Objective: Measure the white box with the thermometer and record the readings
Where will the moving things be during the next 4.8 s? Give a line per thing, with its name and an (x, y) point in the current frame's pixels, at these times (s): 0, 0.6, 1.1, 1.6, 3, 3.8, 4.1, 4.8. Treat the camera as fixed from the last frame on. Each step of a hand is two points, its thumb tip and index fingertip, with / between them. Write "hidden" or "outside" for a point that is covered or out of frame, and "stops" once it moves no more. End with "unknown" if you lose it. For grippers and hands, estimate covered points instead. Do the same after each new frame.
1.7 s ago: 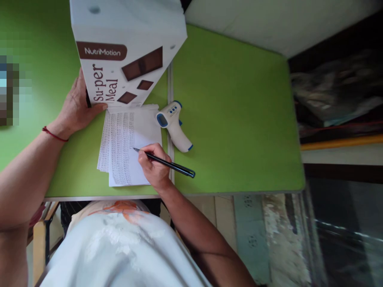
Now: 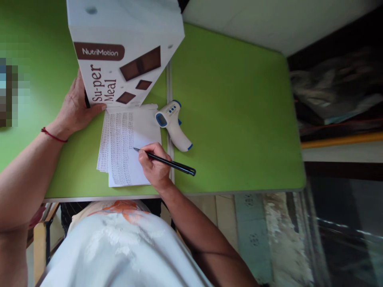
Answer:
white NutriMotion Super Meal box: (122, 58) (123, 55) (125, 56) (122, 58) (124, 62) (125, 62) (125, 62) (128, 65)
white and blue infrared thermometer: (173, 124) (173, 124) (166, 119) (136, 118) (133, 122) (133, 122) (133, 121) (162, 119)
black pen: (166, 161) (162, 164) (149, 173) stops
left hand: (112, 109)/(99, 82) (112, 107)/(95, 77) (105, 102)/(101, 78) (106, 104)/(104, 90) (108, 109)/(105, 91) stops
right hand: (141, 150)/(141, 155) (150, 145)/(141, 141) (160, 128)/(169, 123) (126, 123)/(126, 129) (121, 129)/(124, 133) (121, 129)/(124, 133) (120, 129)/(123, 132) (149, 128)/(151, 122)

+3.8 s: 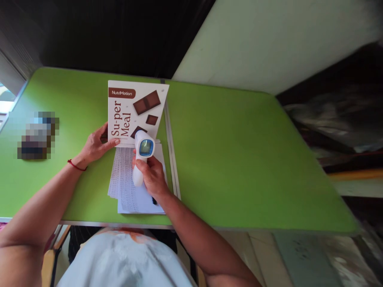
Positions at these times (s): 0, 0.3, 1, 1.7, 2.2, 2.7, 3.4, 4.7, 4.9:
white NutriMotion Super Meal box: (135, 112) (135, 112) (138, 114) (139, 113) (139, 115) (143, 116) stops
white and blue infrared thermometer: (142, 154) (143, 153) (167, 152) (170, 151) (175, 157) stops
black pen: (154, 200) (154, 200) (154, 200) (154, 200) (163, 179) (171, 192) (166, 192) (169, 193) (170, 192)
right hand: (132, 160)/(135, 162) (132, 160)/(134, 162) (156, 159)/(158, 154) (161, 161)/(166, 156) (158, 181)/(153, 169) (146, 182)/(147, 181) (146, 182)/(146, 187) stops

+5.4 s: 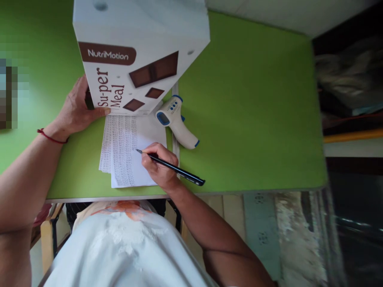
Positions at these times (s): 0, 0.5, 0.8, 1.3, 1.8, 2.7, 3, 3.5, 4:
white NutriMotion Super Meal box: (136, 62) (134, 62) (134, 62) (134, 61) (136, 61) (136, 62) (135, 62) (136, 60) (134, 52)
black pen: (171, 167) (169, 166) (173, 166) (173, 166) (171, 165) (171, 166) (173, 166) (166, 168) (147, 148)
left hand: (113, 113)/(103, 83) (112, 112)/(102, 86) (113, 112)/(102, 84) (112, 112)/(102, 85) (113, 112)/(104, 87) (116, 112)/(102, 89) (115, 111)/(102, 89) (113, 114)/(102, 81) (109, 112)/(98, 73)
right hand: (142, 152)/(143, 159) (141, 152)/(142, 159) (144, 152)/(145, 158) (143, 153)/(145, 159) (142, 152)/(143, 158) (142, 152)/(143, 158) (145, 151)/(144, 157) (143, 152)/(139, 150) (150, 133)/(134, 131)

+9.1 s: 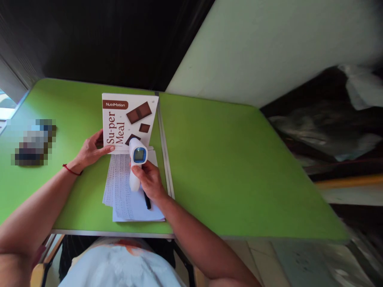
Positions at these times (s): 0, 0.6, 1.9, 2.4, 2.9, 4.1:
white and blue infrared thermometer: (137, 160) (137, 160) (162, 159) (164, 156) (163, 155) (159, 153)
left hand: (115, 150)/(113, 135) (114, 146)/(110, 128) (115, 147)/(110, 134) (112, 143)/(105, 129) (106, 140)/(101, 133) (119, 172)/(119, 149)
right hand: (129, 165)/(132, 169) (128, 165)/(132, 166) (156, 167)/(158, 160) (161, 166)/(164, 161) (160, 165)/(164, 160) (154, 162)/(161, 156)

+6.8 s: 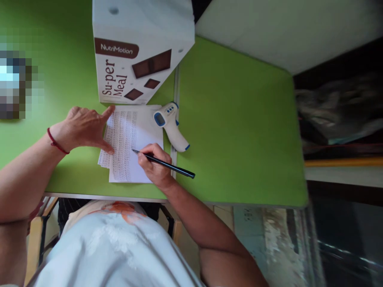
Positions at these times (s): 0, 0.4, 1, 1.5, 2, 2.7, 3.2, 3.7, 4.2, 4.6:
left hand: (115, 152)/(112, 105) (113, 152)/(111, 109) (137, 200)/(136, 172) (133, 205)/(137, 170) (135, 198)/(137, 169) (123, 178)/(120, 172) (122, 176)/(124, 161) (118, 172)/(124, 162) stops

